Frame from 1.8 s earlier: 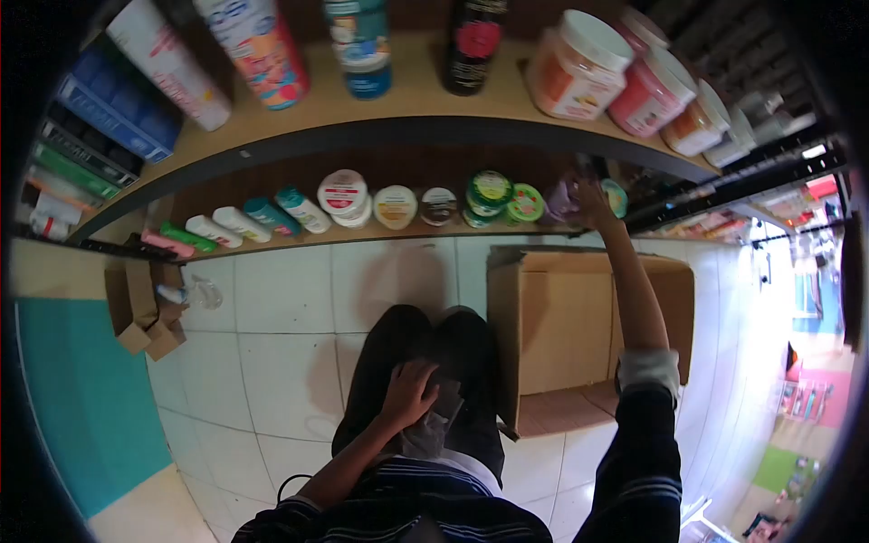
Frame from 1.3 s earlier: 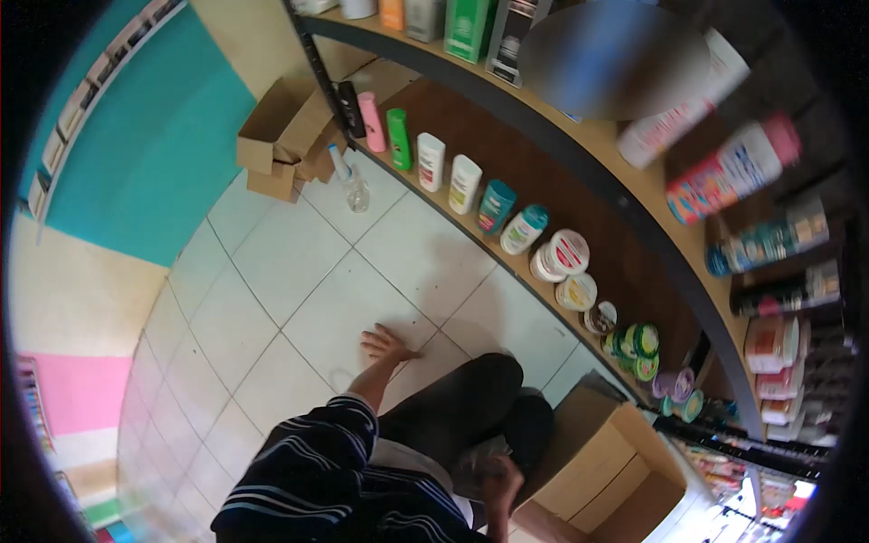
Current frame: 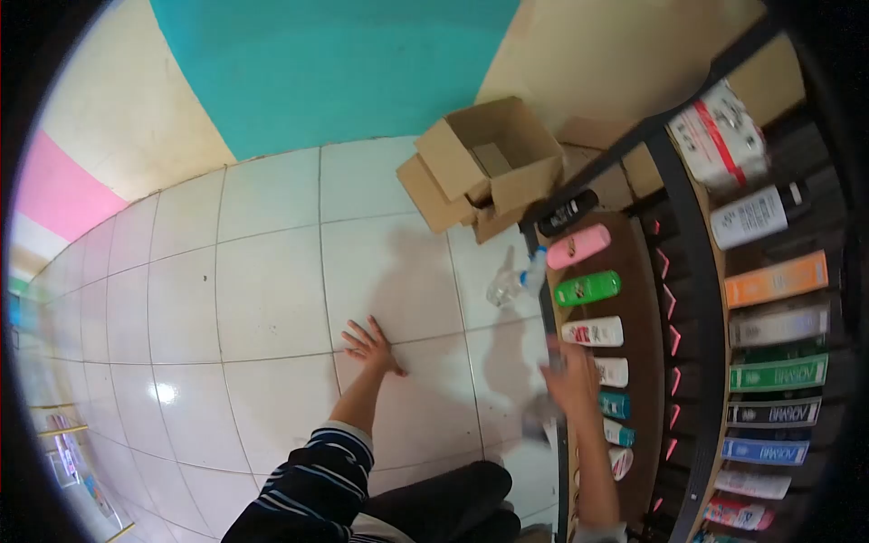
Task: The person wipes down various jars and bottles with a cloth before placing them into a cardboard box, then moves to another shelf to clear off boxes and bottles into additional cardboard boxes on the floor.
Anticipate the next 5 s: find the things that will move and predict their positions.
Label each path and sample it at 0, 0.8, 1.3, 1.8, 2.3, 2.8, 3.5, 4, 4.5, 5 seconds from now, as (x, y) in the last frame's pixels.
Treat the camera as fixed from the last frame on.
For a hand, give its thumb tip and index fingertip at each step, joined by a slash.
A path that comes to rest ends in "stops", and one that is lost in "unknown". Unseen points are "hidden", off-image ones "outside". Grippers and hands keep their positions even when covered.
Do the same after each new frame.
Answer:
gray cloth: (542, 411) (447, 201) (438, 241) (432, 264) (367, 196) (344, 195) (501, 371) (416, 514) outside hidden
deep cardboard box: (492, 152) (473, 105) (276, 207) (278, 205) (277, 198) (302, 157) stops
shallow cardboard box: (445, 201) (445, 201) (445, 201) (444, 186) (444, 178) stops
right hand: (543, 368)/(556, 345) (469, 154)/(476, 146) (267, 257)/(262, 251) (425, 228)/(425, 210) (318, 207)/(305, 199) (339, 190)/(346, 158) (459, 396)/(514, 376) (442, 517)/(449, 515) unknown

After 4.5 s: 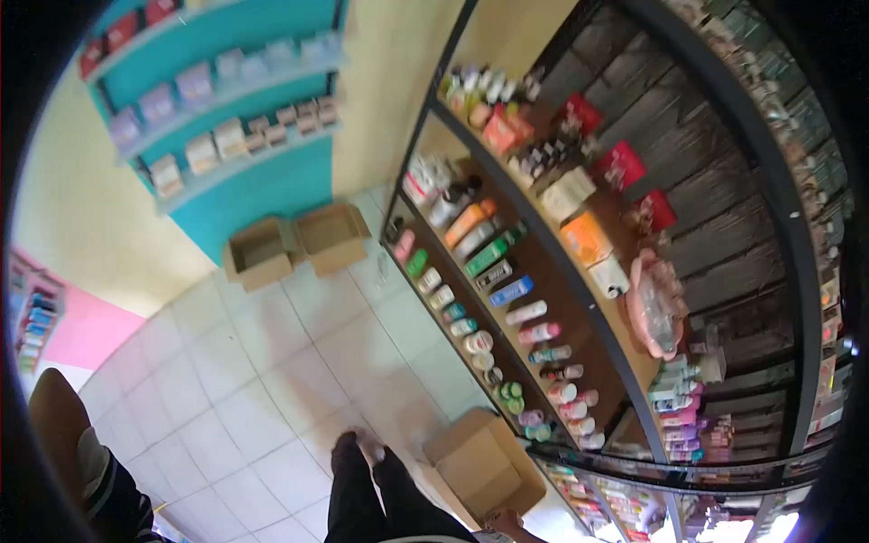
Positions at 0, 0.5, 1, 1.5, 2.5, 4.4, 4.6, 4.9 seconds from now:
gray cloth: (399, 416) (431, 437) hidden hidden (301, 80) hidden hidden hidden
right hand: (479, 517)/(485, 518) (438, 457)/(439, 449) (331, 389)/(326, 381) unknown

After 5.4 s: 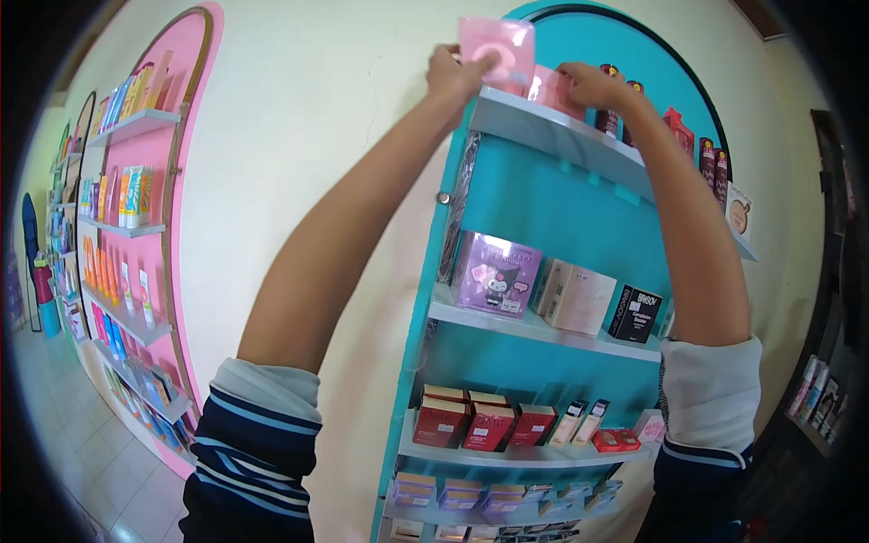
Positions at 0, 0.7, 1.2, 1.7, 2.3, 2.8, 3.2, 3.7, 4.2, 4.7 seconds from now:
large pink product box: (496, 54) (582, 52) (741, 209) (736, 488) outside outside outside stops
small pink product box: (554, 91) (611, 76) (698, 200) (717, 460) outside outside stops
pink product box: hidden (536, 95) (522, 86) (558, 479) outside outside stops
left hand: (503, 60)/(464, 57) (562, 26)/(540, 13) (520, 93)/(484, 86) (518, 113)/(495, 69) outside outside outside outside outside (650, 132)/(600, 78)
right hand: (567, 98)/(556, 76) (626, 23)/(591, 29) (766, 229)/(740, 207) (749, 487)/(736, 454) outside outside outside outside outside (725, 225)/(725, 210)

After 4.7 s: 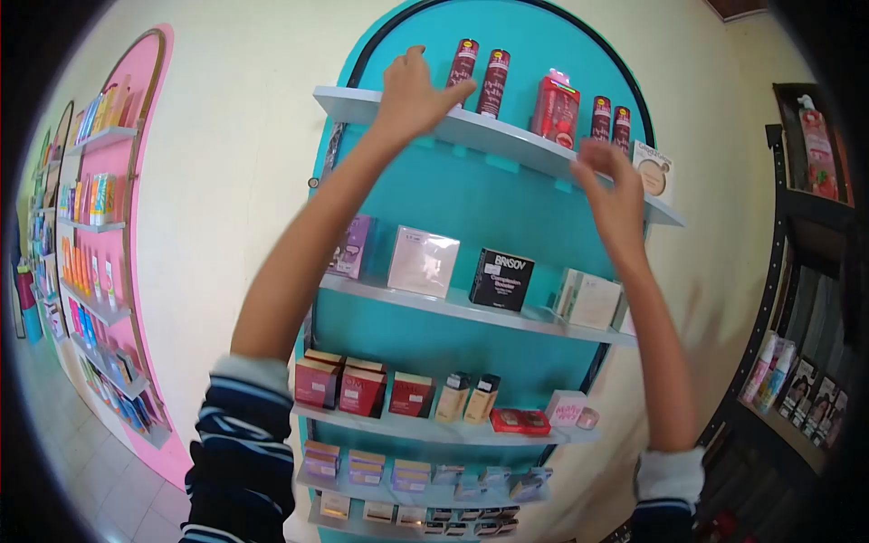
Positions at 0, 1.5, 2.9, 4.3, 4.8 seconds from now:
pair of maroon spray bottles: (478, 79) hidden outside hidden hidden
red product package: (555, 110) hidden outside hidden hidden
left hand: (470, 87)/(418, 51) (355, 74)/(349, 70) outside outside (622, 191)/(603, 132)
right hand: (574, 165)/(582, 151) (702, 212)/(742, 189) outside (561, 532)/(565, 527) (674, 205)/(681, 200)

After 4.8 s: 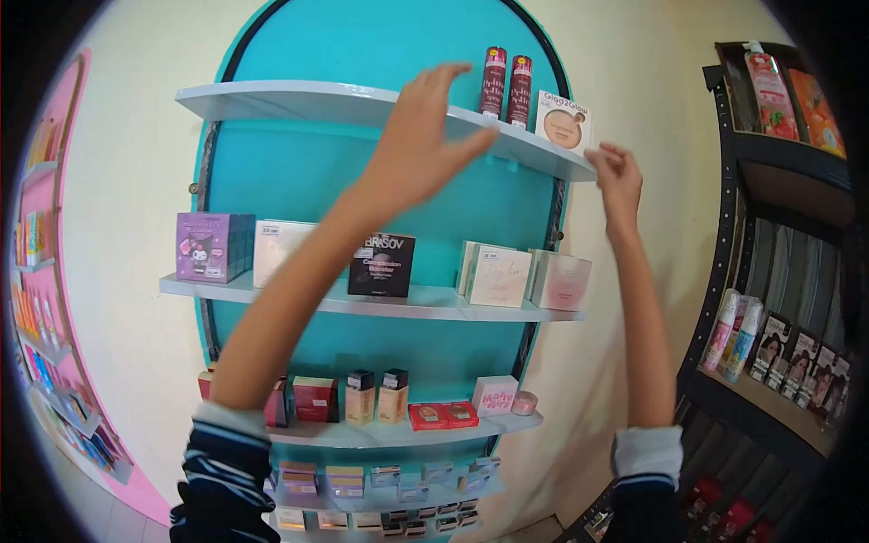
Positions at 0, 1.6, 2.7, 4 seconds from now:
pair of maroon spray bottles: (506, 88) hidden outside hidden
white compact powder boxes: (563, 125) (659, 433) outside outside
left hand: (495, 134)/(465, 68) (650, 385)/(648, 359) outside outside
right hand: (588, 153)/(599, 148) (653, 469)/(656, 458) outside outside

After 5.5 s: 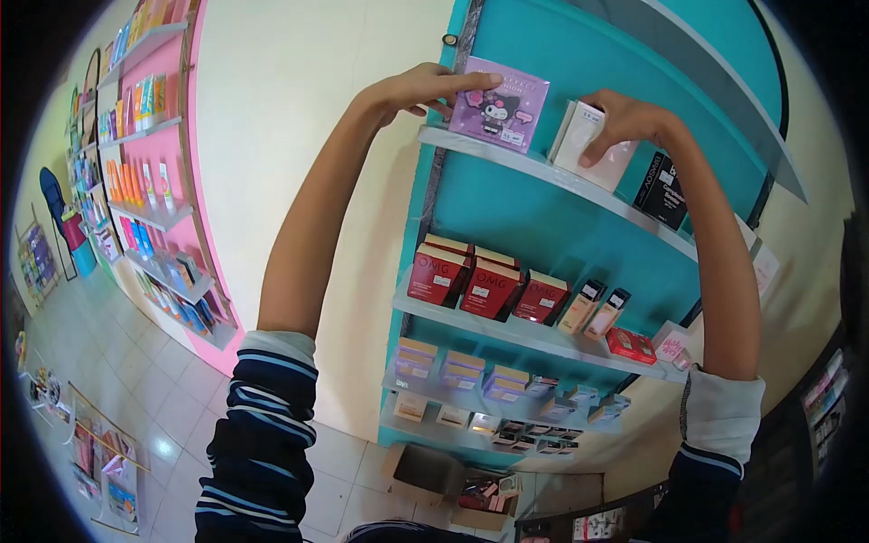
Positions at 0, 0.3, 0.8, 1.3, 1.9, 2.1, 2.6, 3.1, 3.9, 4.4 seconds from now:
purple cartoon boxes: (498, 105) (498, 105) (502, 104) (502, 105) (498, 104) (503, 105) (438, 57) (394, 392) (388, 497) (411, 479)
glossy white product boxes: (595, 147) (590, 144) (589, 145) (589, 145) (589, 145) (589, 145) (589, 145) (477, 422) (425, 503) (441, 483)
left hand: (501, 96)/(460, 89) (509, 109)/(475, 97) (445, 59)/(438, 83) (449, 117)/(436, 111) (472, 132)/(437, 110) (480, 132)/(434, 94) (408, 94)/(403, 64) unknown
right hand: (592, 168)/(576, 129) (589, 159)/(560, 115) (502, 88)/(521, 64) (491, 98)/(498, 87) (499, 103)/(488, 78) (501, 106)/(482, 72) (562, 107)/(531, 39) unknown

